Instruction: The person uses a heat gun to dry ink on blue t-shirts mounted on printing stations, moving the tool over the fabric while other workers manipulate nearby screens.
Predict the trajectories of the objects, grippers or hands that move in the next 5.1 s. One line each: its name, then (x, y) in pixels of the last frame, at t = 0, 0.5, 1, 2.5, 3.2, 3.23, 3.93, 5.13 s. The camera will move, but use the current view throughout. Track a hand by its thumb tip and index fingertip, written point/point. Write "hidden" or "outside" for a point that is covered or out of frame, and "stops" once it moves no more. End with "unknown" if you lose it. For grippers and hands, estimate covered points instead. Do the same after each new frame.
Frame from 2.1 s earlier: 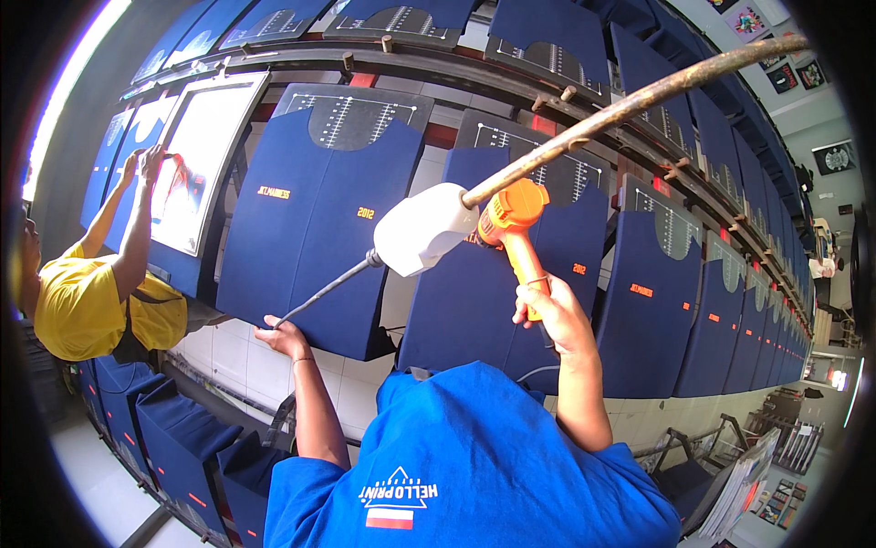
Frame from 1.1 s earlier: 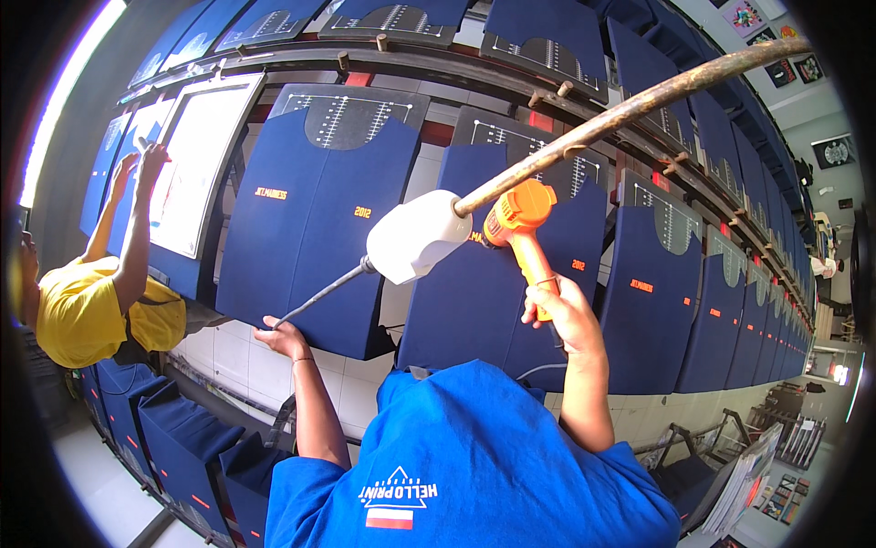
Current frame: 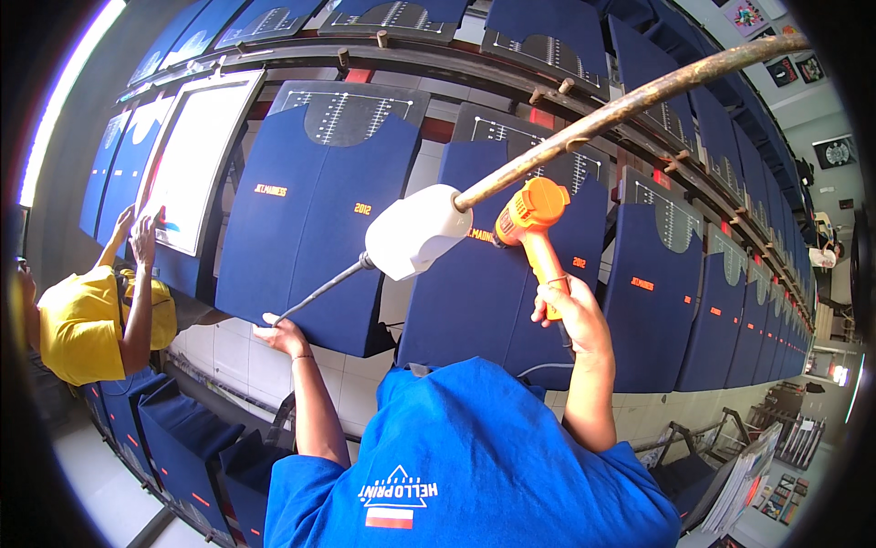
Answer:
orange heat gun: (534, 225) (537, 227) (512, 221) (471, 299) (244, 238) (238, 235) (221, 169) (222, 166)
power cord with white socket: (416, 233) (415, 233) (410, 227) (391, 138) (312, 42) (315, 57) (468, 147) (470, 93)
left hand: (264, 313)/(257, 322) (264, 313)/(254, 324) (265, 314)/(254, 323) (216, 311)/(200, 300) (128, 264)/(122, 250) (130, 265)/(124, 252) (171, 268)/(166, 262) (172, 269)/(167, 259)
right hand: (541, 286)/(538, 283) (544, 290)/(540, 289) (521, 286)/(515, 281) (484, 380)/(467, 349) (243, 311)/(259, 294) (238, 305)/(254, 291) (221, 218)/(233, 220) (218, 215)/(232, 214)

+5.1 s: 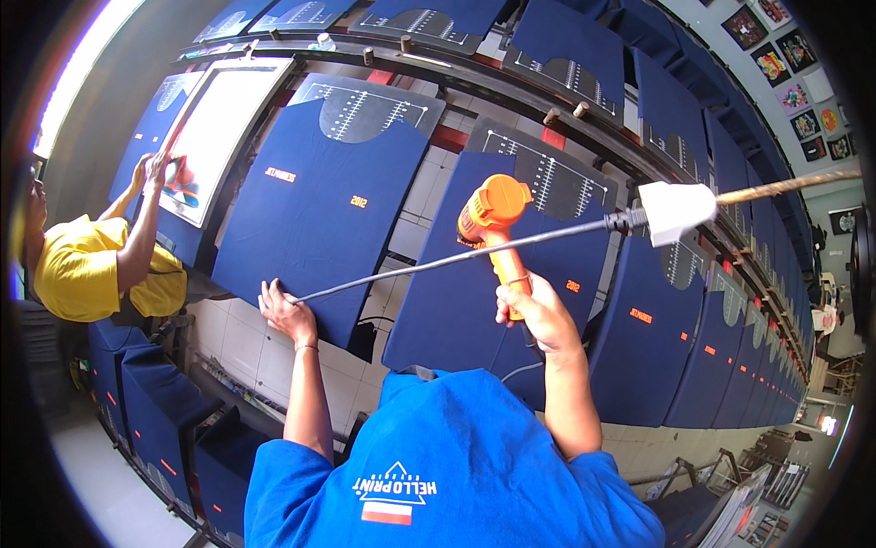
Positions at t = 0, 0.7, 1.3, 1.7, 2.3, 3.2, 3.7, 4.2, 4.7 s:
orange heat gun: (495, 222) (490, 221) (504, 223) (506, 227) (510, 230) (519, 234) (528, 235) (533, 237) (533, 242)
power cord with white socket: (673, 212) (680, 194) (681, 206) (680, 245) (678, 221) (684, 244) (681, 207) (685, 221) (685, 240)
right hand: (504, 287)/(500, 282) (499, 286)/(494, 280) (508, 287)/(505, 284) (512, 290)/(509, 287) (516, 294)/(513, 290) (527, 297)/(523, 293) (532, 298)/(528, 296) (535, 301)/(532, 301) (536, 307)/(533, 302)

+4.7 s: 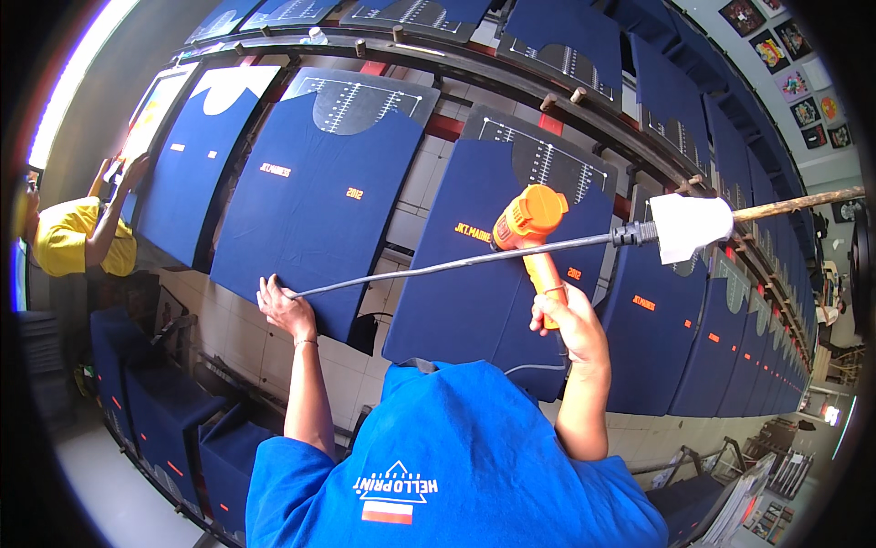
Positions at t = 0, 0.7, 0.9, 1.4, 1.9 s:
orange heat gun: (531, 230) (465, 202) (493, 205) (539, 254) (346, 217)
power cord with white socket: (687, 226) (545, 189) (531, 171) (568, 170) (717, 215)
left hand: (282, 289)/(272, 275) (275, 291)/(267, 278) (283, 284)/(272, 270) (274, 284)/(268, 272) (245, 294)/(251, 283)
right hand: (536, 297)/(533, 292) (471, 274)/(468, 273) (492, 280)/(485, 276) (516, 330)/(506, 306) (353, 286)/(353, 271)

